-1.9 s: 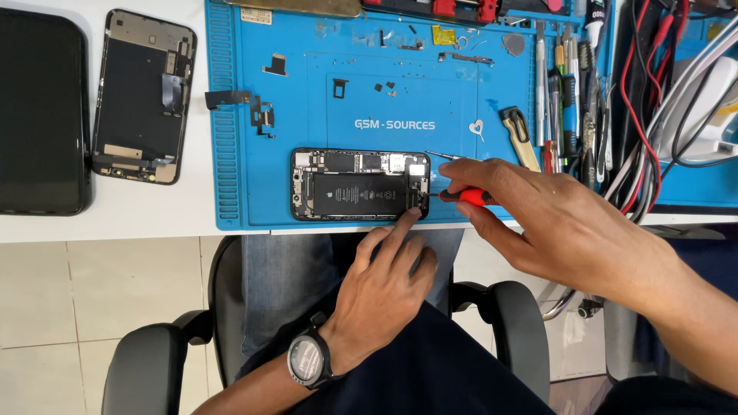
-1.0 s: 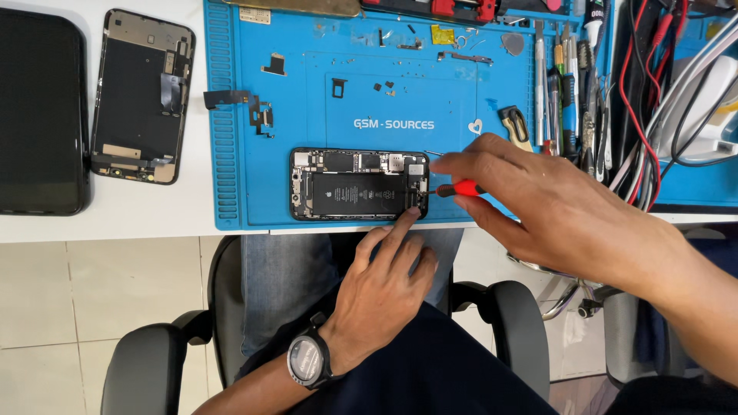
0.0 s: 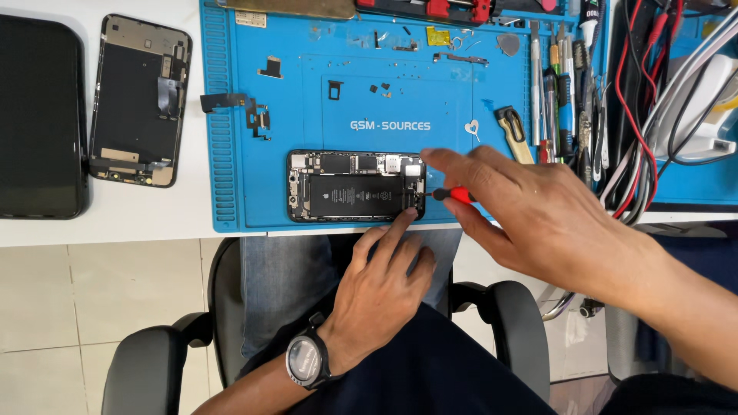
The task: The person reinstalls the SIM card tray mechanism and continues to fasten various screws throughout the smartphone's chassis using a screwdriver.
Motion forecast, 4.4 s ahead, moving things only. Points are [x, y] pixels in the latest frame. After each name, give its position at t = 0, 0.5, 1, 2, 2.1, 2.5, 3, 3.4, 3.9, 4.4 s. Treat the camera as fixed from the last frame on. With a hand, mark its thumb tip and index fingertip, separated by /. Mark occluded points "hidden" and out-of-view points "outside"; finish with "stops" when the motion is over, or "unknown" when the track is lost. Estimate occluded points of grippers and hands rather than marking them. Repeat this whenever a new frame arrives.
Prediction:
right hand: [455, 203]/[432, 157] [446, 200]/[432, 159] [444, 201]/[438, 171] [445, 215]/[427, 153] [455, 215]/[422, 159] [457, 208]/[425, 160] [461, 214]/[424, 159] [462, 211]/[426, 158] [464, 210]/[431, 154] [453, 205]/[426, 165]

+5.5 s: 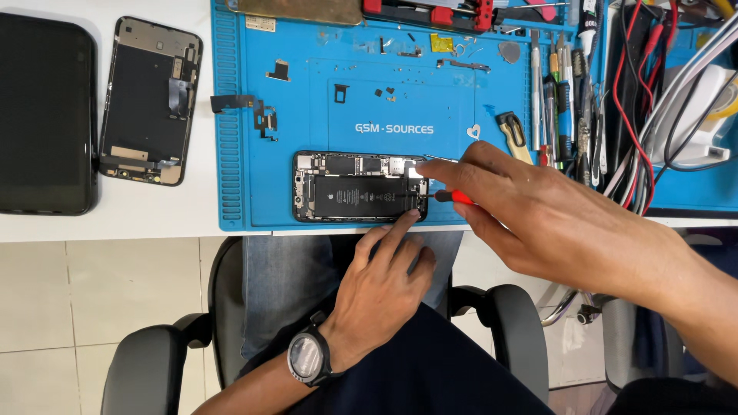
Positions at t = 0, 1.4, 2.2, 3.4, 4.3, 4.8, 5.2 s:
red and black screwdriver: [461, 197] [477, 179] [473, 174] [633, 175] [614, 178] [586, 165] [601, 141]
left hand: [418, 256]/[423, 259] [422, 252]/[422, 261] [422, 253]/[422, 260] [433, 244]/[434, 244] unknown
right hand: [467, 213]/[418, 168] [463, 190]/[440, 144] [455, 184]/[439, 140] [613, 178]/[626, 158] [590, 166]/[606, 154] [575, 165]/[586, 150] [502, 174]/[507, 156]

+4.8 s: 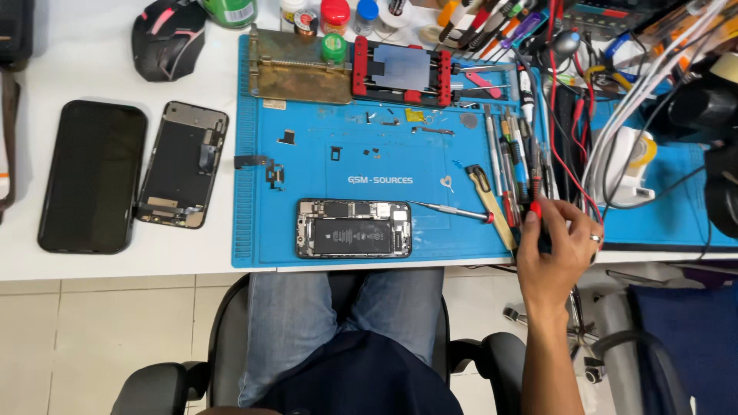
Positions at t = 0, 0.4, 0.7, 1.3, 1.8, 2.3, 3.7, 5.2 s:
curved metal tweezers: hidden hidden hidden hidden hidden hidden [414, 159] [371, 167]
right hand: [532, 211]/[537, 199] [471, 219]/[474, 204] [469, 221]/[475, 211] [478, 228]/[483, 219] [538, 194]/[537, 189] [553, 182]/[561, 175] [416, 162]/[411, 157] [373, 168]/[371, 167]

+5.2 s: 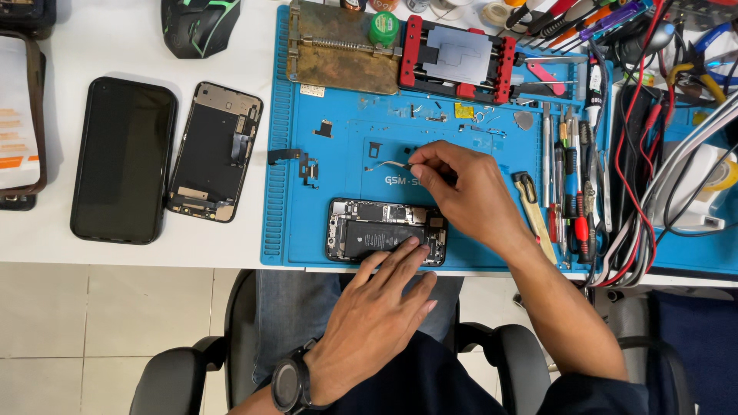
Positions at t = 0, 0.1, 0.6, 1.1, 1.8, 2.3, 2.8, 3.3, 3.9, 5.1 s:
curved metal tweezers: [413, 167] [413, 167] [393, 180] [453, 187] [455, 273] [460, 274] [468, 275] [466, 272] [457, 251] [472, 255]
left hand: [432, 300]/[430, 275] [430, 300]/[430, 276] [432, 298]/[430, 275] [432, 296]/[432, 275] [445, 255]/[435, 242] [433, 245]/[439, 248] [431, 249]/[433, 249] [431, 249]/[433, 248] [433, 248]/[435, 245] [435, 244]/[435, 241]
right hand: [415, 169]/[412, 166] [417, 170]/[413, 161] [401, 190]/[398, 186] [450, 190]/[448, 186] [461, 281]/[461, 276] [465, 281]/[466, 276] [469, 283]/[473, 276] [469, 278]/[469, 275] [465, 262]/[459, 255] [468, 259]/[467, 252]

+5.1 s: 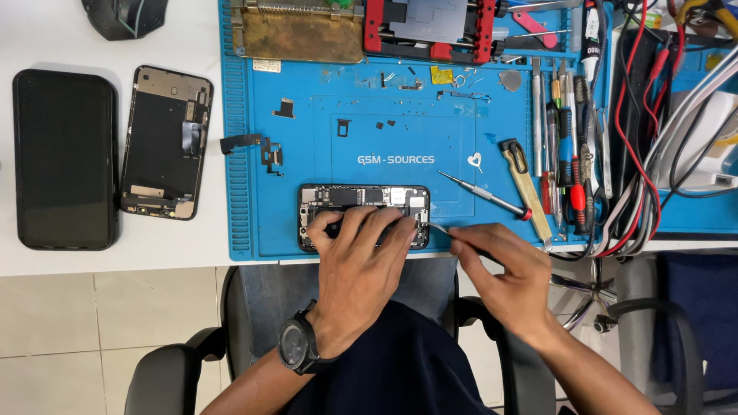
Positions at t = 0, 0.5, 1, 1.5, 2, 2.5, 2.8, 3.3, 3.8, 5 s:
curved metal tweezers: [454, 235] [457, 225] [455, 230] [456, 231] [458, 220] [455, 213] [451, 210] [450, 210] [450, 223] [442, 229]
left hand: [411, 227]/[411, 223] [415, 222]/[414, 210] [424, 221]/[411, 208] [424, 222]/[414, 214] [424, 228]/[409, 218] [418, 232]/[408, 225] [417, 230]/[409, 222] stops
right hand: [451, 239]/[448, 233] [459, 231]/[456, 221] [452, 235]/[449, 223] [455, 238]/[452, 224] [460, 227]/[456, 216] [458, 217]/[448, 209] [459, 218]/[446, 211] [457, 215]/[442, 210] [454, 227]/[446, 222] [455, 233]/[445, 232]

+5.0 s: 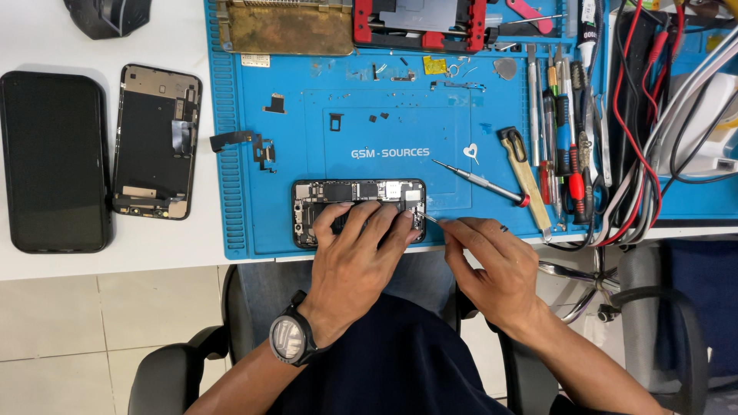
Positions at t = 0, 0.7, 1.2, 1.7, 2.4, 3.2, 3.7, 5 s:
red and black screwdriver: [577, 187] [577, 187] [577, 187] [577, 187] [577, 187] [577, 187] [577, 187] [497, 169]
curved metal tweezers: [438, 224] [438, 224] [474, 225] [582, 181] [589, 159] [589, 159] [589, 159] hidden
left hand: [416, 228]/[410, 216] [417, 228]/[410, 215] [412, 228]/[408, 217] [402, 238]/[402, 233] [399, 240]/[401, 234] [399, 242]/[401, 232] [392, 250]/[397, 242] [345, 230]/[327, 200]
right hand: [451, 227]/[441, 227] [451, 228]/[440, 227] [472, 228]/[472, 221] [583, 184]/[585, 173] [555, 183]/[558, 178] [490, 191]/[491, 188] [520, 194]/[529, 182] [537, 158]/[577, 142]

